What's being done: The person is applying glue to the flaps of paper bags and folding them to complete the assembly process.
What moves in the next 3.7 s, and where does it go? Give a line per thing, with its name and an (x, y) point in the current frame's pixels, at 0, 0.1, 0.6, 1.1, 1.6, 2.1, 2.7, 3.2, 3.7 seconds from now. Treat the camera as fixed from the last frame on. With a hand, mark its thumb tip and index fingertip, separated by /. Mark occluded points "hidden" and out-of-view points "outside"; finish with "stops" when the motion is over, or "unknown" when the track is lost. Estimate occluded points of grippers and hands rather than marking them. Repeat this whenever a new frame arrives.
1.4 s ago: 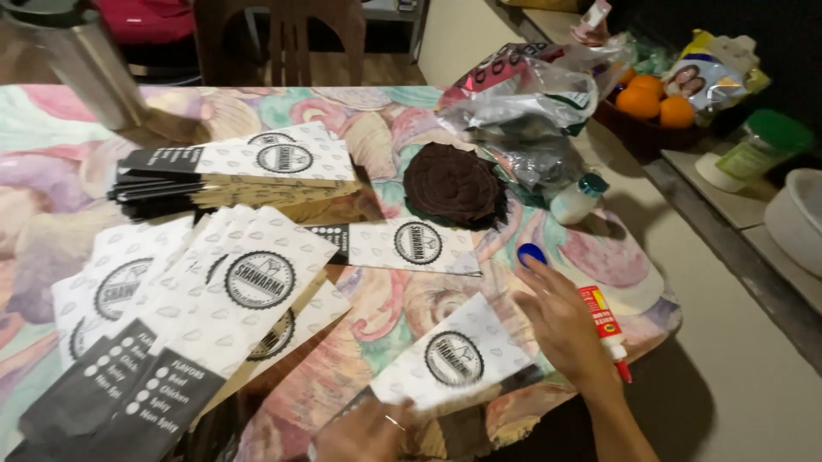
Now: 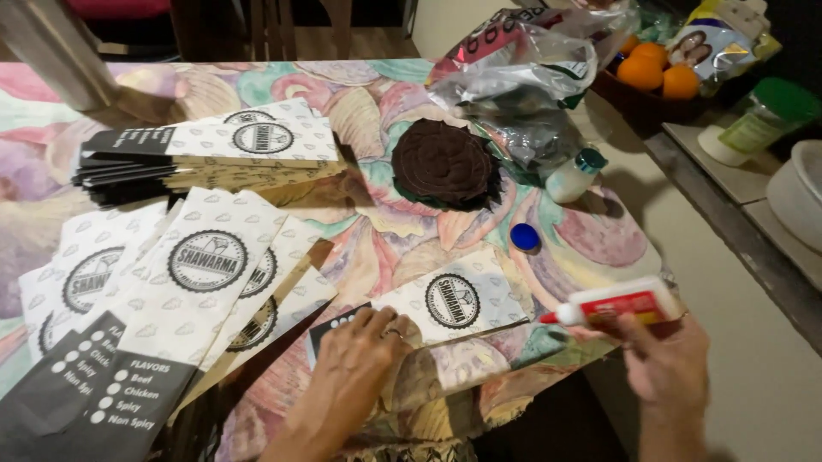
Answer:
white glue bottle with red label and nozzle: (616, 305) (593, 314) (572, 311) (547, 316) (423, 342) (472, 313) (565, 291) stops
white and black shawarma paper bag: (426, 308) (426, 307) (427, 295) (432, 302) (433, 308) (428, 306) (419, 312) (418, 310) (417, 325)
left hand: (382, 354)/(401, 334) (372, 351)/(398, 330) (386, 310)/(377, 313) (382, 304)/(377, 311) (357, 313)/(357, 321) (370, 317)/(372, 326) (416, 388)/(411, 337) (356, 403)/(333, 360) (392, 385)/(393, 344)
right hand: (629, 320)/(636, 300) (604, 331)/(611, 310) (573, 321)/(592, 302) (551, 324)/(573, 312) (427, 353)/(450, 333) (498, 315)/(505, 316) (436, 369)/(432, 322) (489, 370)/(515, 302) (505, 357)/(529, 303)

